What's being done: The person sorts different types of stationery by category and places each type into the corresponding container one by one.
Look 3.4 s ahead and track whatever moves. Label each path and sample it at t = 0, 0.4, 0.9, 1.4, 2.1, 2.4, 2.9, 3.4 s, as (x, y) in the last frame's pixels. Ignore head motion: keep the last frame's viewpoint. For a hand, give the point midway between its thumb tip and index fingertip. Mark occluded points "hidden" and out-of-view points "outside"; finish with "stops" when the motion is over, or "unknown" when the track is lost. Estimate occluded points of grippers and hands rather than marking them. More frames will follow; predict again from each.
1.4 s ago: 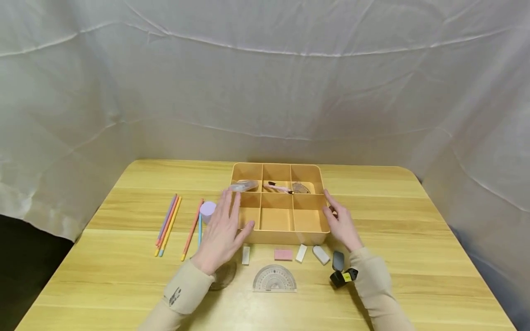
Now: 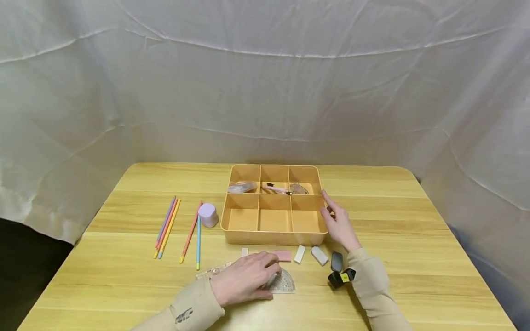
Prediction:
left hand: (278, 285) (277, 283) (274, 283) (276, 282) (276, 275) stops

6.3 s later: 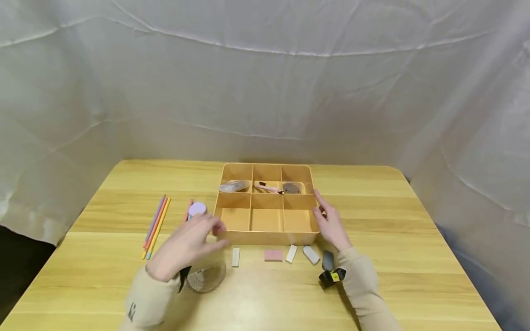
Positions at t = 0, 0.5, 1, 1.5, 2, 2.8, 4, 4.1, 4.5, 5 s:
clear plastic protractor: (207, 277) (207, 277) (207, 279) (215, 274) (218, 274) (219, 273) (219, 270) (219, 270) (220, 266) (223, 253)
left hand: (230, 237) (214, 263) (212, 271) (215, 277) (215, 280) (214, 279) (218, 278) (218, 277) (220, 272) (226, 262)

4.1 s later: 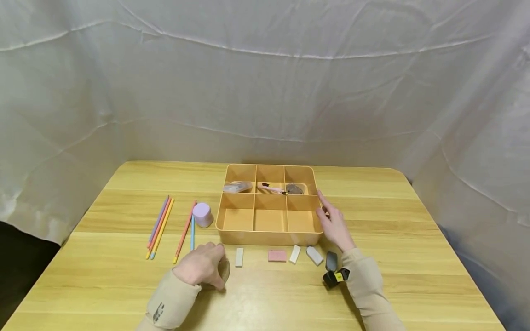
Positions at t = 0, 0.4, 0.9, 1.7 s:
clear plastic protractor: (223, 270) (225, 265) (228, 253) (263, 194)
left hand: (223, 277) (224, 272) (231, 262) (273, 200)

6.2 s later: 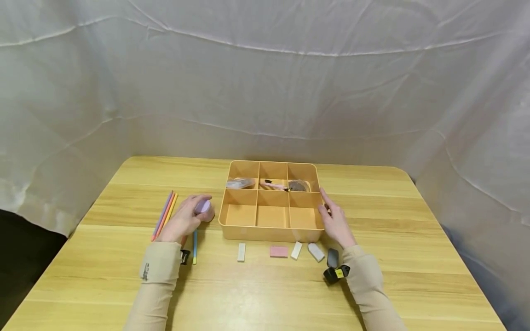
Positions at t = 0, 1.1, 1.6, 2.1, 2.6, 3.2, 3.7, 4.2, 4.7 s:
purple pencil sharpener: (205, 210) (206, 190) (226, 197) (239, 205) (241, 212) stops
left hand: (210, 206) (209, 185) (229, 195) (243, 201) (247, 210) (248, 211) (247, 210) (242, 204) (236, 203)

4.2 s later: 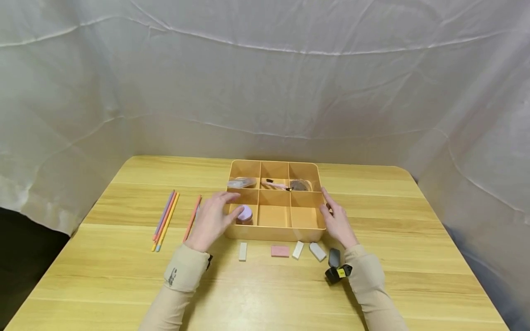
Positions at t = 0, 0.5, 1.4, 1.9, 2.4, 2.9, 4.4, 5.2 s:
right hand: (323, 196) (324, 195) (323, 195) (323, 195) (323, 194) (319, 199) (248, 260) (244, 259)

